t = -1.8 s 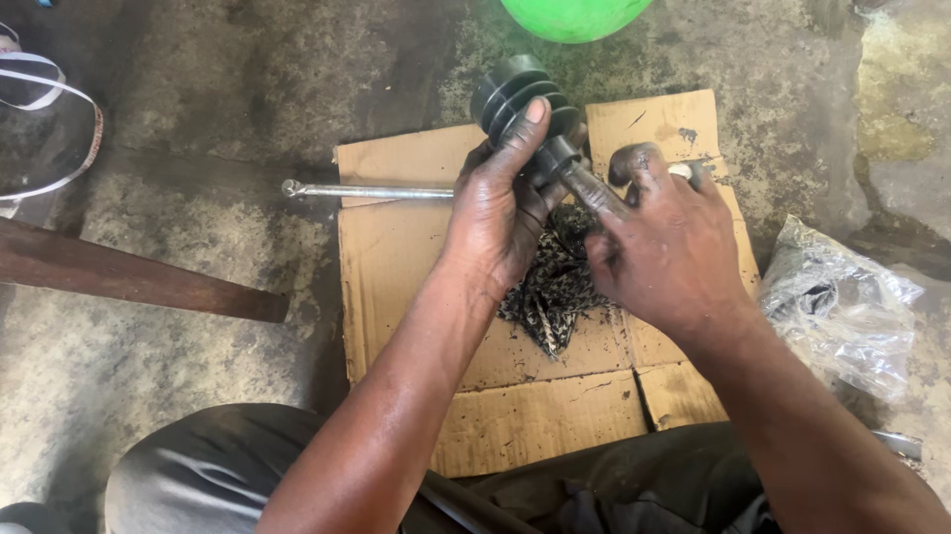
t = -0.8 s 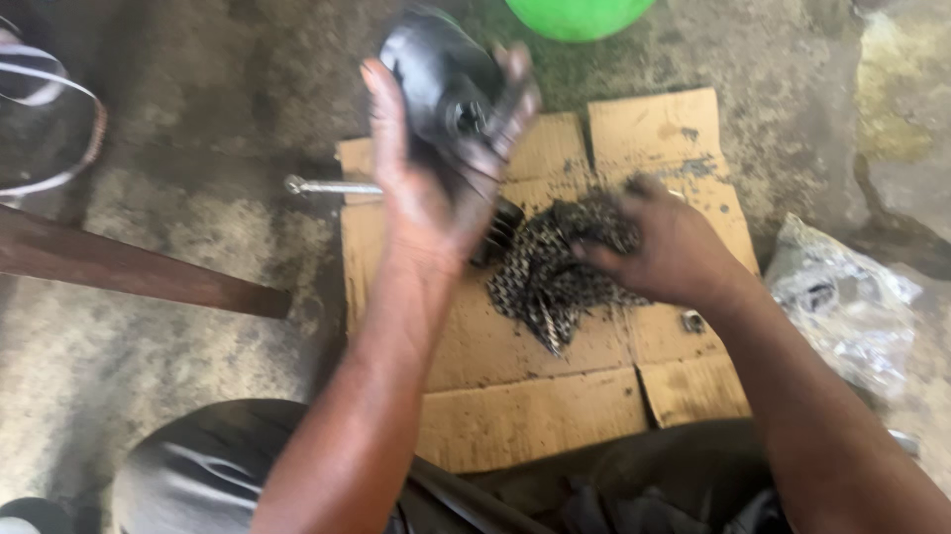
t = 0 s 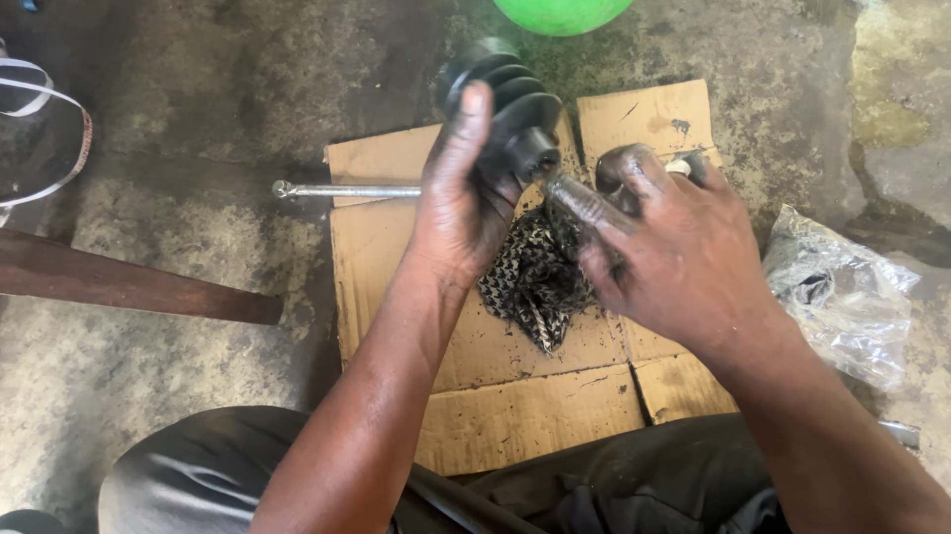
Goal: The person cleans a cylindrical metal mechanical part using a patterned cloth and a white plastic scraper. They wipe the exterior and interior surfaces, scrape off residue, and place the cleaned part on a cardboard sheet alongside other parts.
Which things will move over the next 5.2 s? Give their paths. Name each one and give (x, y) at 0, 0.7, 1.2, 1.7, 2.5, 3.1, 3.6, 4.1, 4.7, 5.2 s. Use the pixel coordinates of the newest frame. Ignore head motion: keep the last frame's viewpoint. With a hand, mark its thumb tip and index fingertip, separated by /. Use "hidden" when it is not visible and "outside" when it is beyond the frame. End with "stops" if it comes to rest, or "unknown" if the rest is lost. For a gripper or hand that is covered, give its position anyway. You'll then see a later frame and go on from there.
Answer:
black ribbed rubber boot: (505, 107) (486, 122) (504, 113) (573, 129) (474, 87) (525, 125) (614, 252) (638, 263) (470, 145) (632, 232)
clear plastic bag: (835, 297) (835, 297) (835, 297) (835, 297) (835, 297) (835, 297) (799, 232) (767, 220) (442, 138) (442, 138)
grey cloth rag: hidden hidden hidden hidden hidden hidden hidden (744, 212) (856, 45) (786, 137)
left hand: (465, 100)/(510, 79) (445, 162)/(509, 64) (451, 151)/(515, 56) (569, 197)/(523, 42) (525, 131)/(433, 49) (557, 189)/(522, 77) (613, 317)/(633, 211) (633, 330)/(661, 221) (499, 191)/(473, 126) (625, 301)/(649, 184)
right hand: (598, 236)/(574, 187) (596, 364)/(514, 225) (569, 306)/(548, 220) (593, 263)/(568, 238) (584, 283)/(556, 233) (840, 264)/(851, 241) (817, 250)/(839, 229) (802, 213)/(791, 199) (880, 102)/(885, 87) (908, 37)/outside

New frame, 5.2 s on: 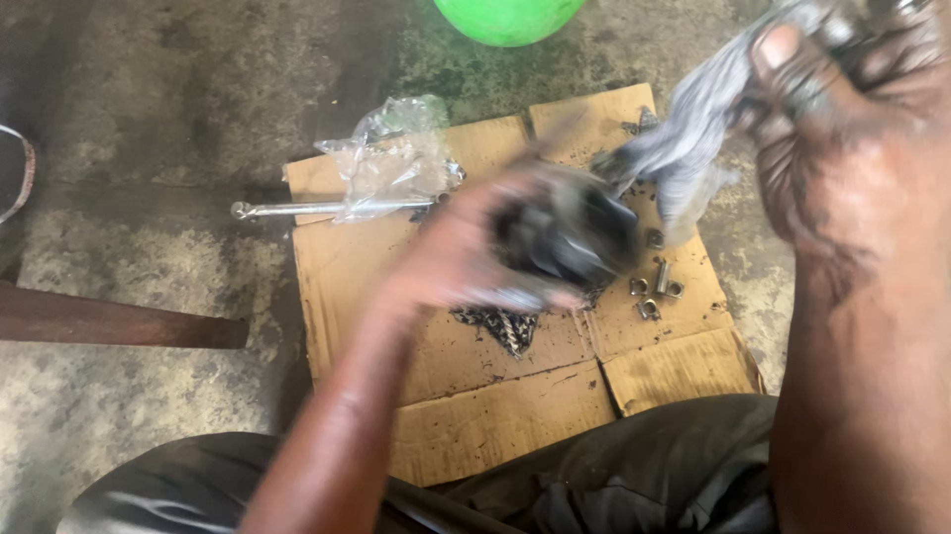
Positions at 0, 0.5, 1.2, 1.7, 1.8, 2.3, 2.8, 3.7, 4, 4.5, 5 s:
black ribbed rubber boot: (569, 230) (520, 164) (489, 156) (562, 277) (585, 300) (479, 170) (550, 282) (501, 208) (584, 340) (441, 166) (489, 208)
grey cloth rag: (695, 133) (617, 181) (573, 162) (596, 278) (650, 300) (541, 213) (592, 294) (546, 263) (633, 358) (629, 161) (530, 287)
left hand: (568, 296)/(580, 184) (527, 242)/(517, 137) (489, 147)/(480, 128) (595, 276)/(595, 222) (607, 292)/(609, 238) (498, 145)/(509, 153) (571, 269)/(574, 215) (517, 189)/(518, 173) (623, 351)/(638, 279) (397, 143)/(416, 126) (445, 149)/(468, 160)
right hand: (785, 40)/(810, 0) (611, 213)/(609, 201) (577, 187)/(572, 136) (554, 218)/(535, 199) (559, 294)/(536, 240) (510, 249)/(521, 144) (562, 219)/(545, 201) (545, 160)/(530, 179) (552, 249)/(537, 235) (634, 110)/(613, 114) (565, 159)/(517, 176)

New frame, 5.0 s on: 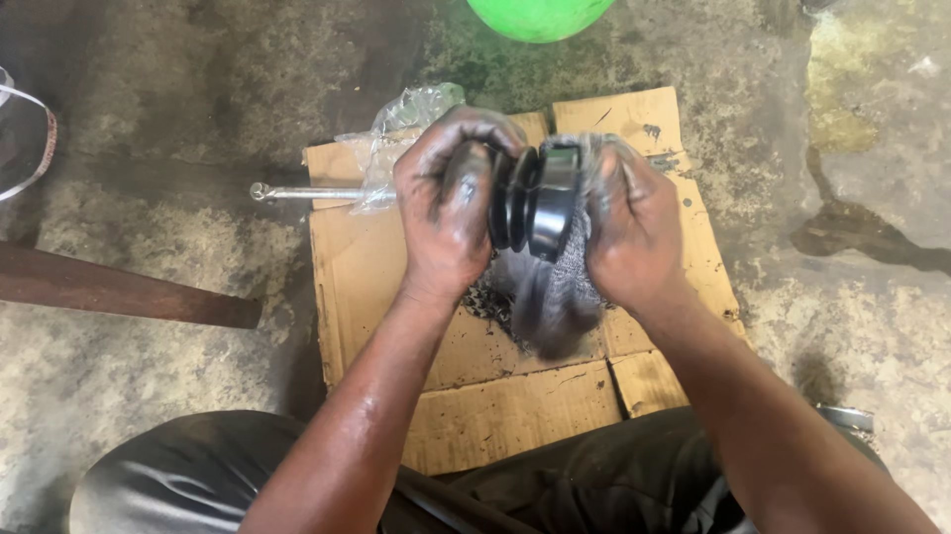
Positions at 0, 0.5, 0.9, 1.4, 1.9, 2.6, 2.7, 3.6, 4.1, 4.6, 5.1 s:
black ribbed rubber boot: (526, 200) (448, 115) (572, 147) (522, 195) (489, 181) (540, 181) (515, 148) (586, 256) (538, 155) (558, 199) (487, 156)
grey cloth rag: (557, 282) (529, 250) (556, 229) (561, 243) (558, 160) (655, 242) (675, 189) (611, 280) (655, 232) (587, 241) (566, 177)
left hand: (487, 139)/(508, 151) (413, 104)/(410, 92) (550, 178)/(533, 138) (534, 249)/(549, 166) (491, 111)/(497, 112) (558, 169)/(548, 145) (515, 137)/(508, 118) (617, 257)/(624, 201) (505, 158)/(500, 129) (560, 160)/(558, 146) (432, 143)/(471, 114)
right hand: (603, 155)/(551, 170) (579, 197)/(538, 208) (586, 163)/(572, 132) (549, 233)/(555, 186) (558, 217)/(564, 160) (609, 144)/(599, 153) (634, 125)/(619, 122) (597, 196)/(585, 179) (633, 185)/(604, 171) (598, 171)/(566, 134) (598, 141)/(576, 99)

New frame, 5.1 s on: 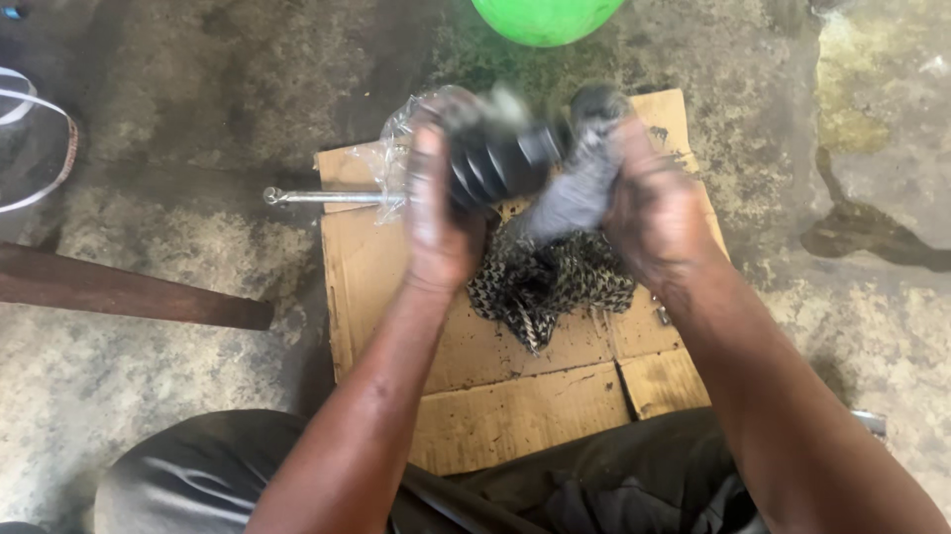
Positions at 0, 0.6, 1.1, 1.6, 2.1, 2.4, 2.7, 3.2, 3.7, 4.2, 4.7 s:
black ribbed rubber boot: (499, 160) (640, 132) (671, 165) (761, 129) (637, 159) (601, 201) (604, 178) (592, 199) (582, 190) (581, 221) (578, 199)
grey cloth rag: (576, 181) (527, 198) (505, 178) (568, 258) (531, 204) (550, 205) (537, 212) (548, 195) (512, 225) (520, 217) (531, 196)
left hand: (447, 148)/(484, 119) (484, 127)/(491, 101) (468, 125)/(464, 111) (529, 198)/(549, 189) (547, 212)/(542, 182) (602, 230)/(591, 147) (552, 171)/(563, 180) (584, 218)/(557, 136) (523, 204)/(532, 183) (560, 245)/(546, 195) (561, 214)/(546, 162)
right hand: (609, 145)/(586, 103) (643, 157)/(627, 110) (712, 140)/(686, 133) (820, 102)/(774, 98) (638, 125)/(654, 118) (600, 137)/(583, 159) (567, 168)/(599, 148) (599, 144)/(593, 146) (557, 188)/(566, 171) (590, 193)/(589, 196) (585, 164)/(569, 171)

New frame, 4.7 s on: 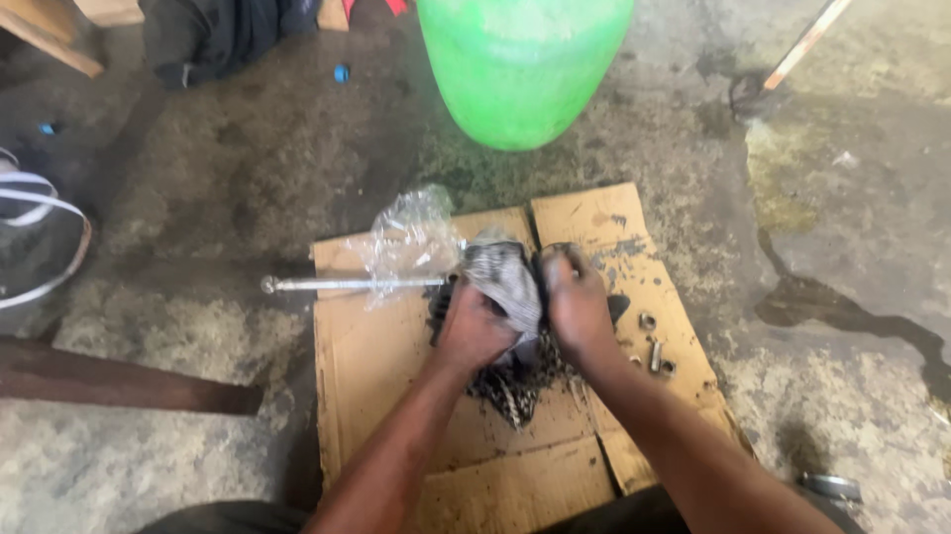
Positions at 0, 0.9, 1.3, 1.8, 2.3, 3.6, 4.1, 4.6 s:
black ribbed rubber boot: (544, 285) (565, 282) (543, 288) (551, 290) (569, 262) (526, 297) (539, 249) (455, 239)
grey cloth rag: (502, 285) (530, 272) (517, 287) (512, 319) (469, 285) (486, 317) (509, 336) (611, 222)
left hand: (529, 300)/(513, 255) (534, 327)/(520, 246) (526, 306)/(505, 238) (522, 273)/(529, 259) (474, 263)/(495, 242) (492, 247)/(516, 260) (507, 301)/(527, 262) (419, 217)/(447, 212)
right hand: (547, 255)/(535, 260) (574, 226)/(547, 240) (551, 244)/(526, 248) (531, 282)/(540, 270) (569, 278)/(581, 244) (515, 294)/(539, 264) (524, 289)/(582, 217) (642, 216)/(624, 199)

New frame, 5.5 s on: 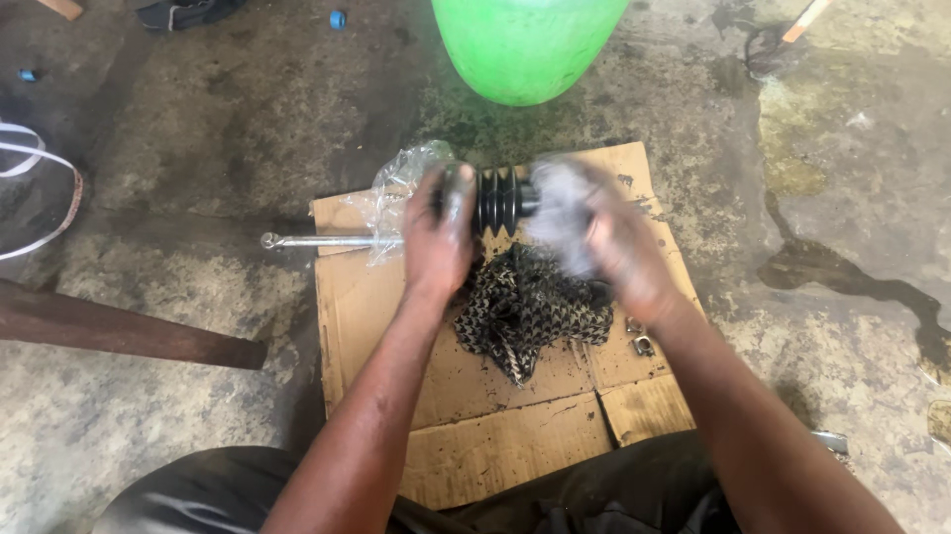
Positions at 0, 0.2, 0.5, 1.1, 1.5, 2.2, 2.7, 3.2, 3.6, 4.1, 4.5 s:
black ribbed rubber boot: (492, 202) (536, 236) (511, 233) (520, 229) (566, 295) (540, 243) (531, 213) (536, 253) (529, 357) (500, 274) (485, 284)
grey cloth rag: (565, 212) (580, 224) (608, 279) (563, 225) (604, 299) (582, 246) (594, 235) (567, 227) (555, 277) (573, 246) (543, 256)
left hand: (463, 165)/(456, 163) (515, 194)/(524, 210) (512, 218)/(501, 183) (536, 216)/(526, 213) (595, 314)/(589, 255) (548, 230)/(534, 200) (559, 263)/(525, 171) (545, 306)/(555, 231) (519, 371)/(585, 345) (497, 329)/(510, 270) (480, 340)/(502, 294)
right hand: (576, 203)/(583, 177) (567, 215)/(566, 201) (573, 219)/(548, 215) (563, 223)/(561, 182) (535, 319)/(525, 288) (558, 236)/(563, 211) (622, 184)/(583, 186) (570, 237)/(565, 200) (547, 315)/(549, 301) (594, 217)/(581, 214) (532, 302)/(520, 291)

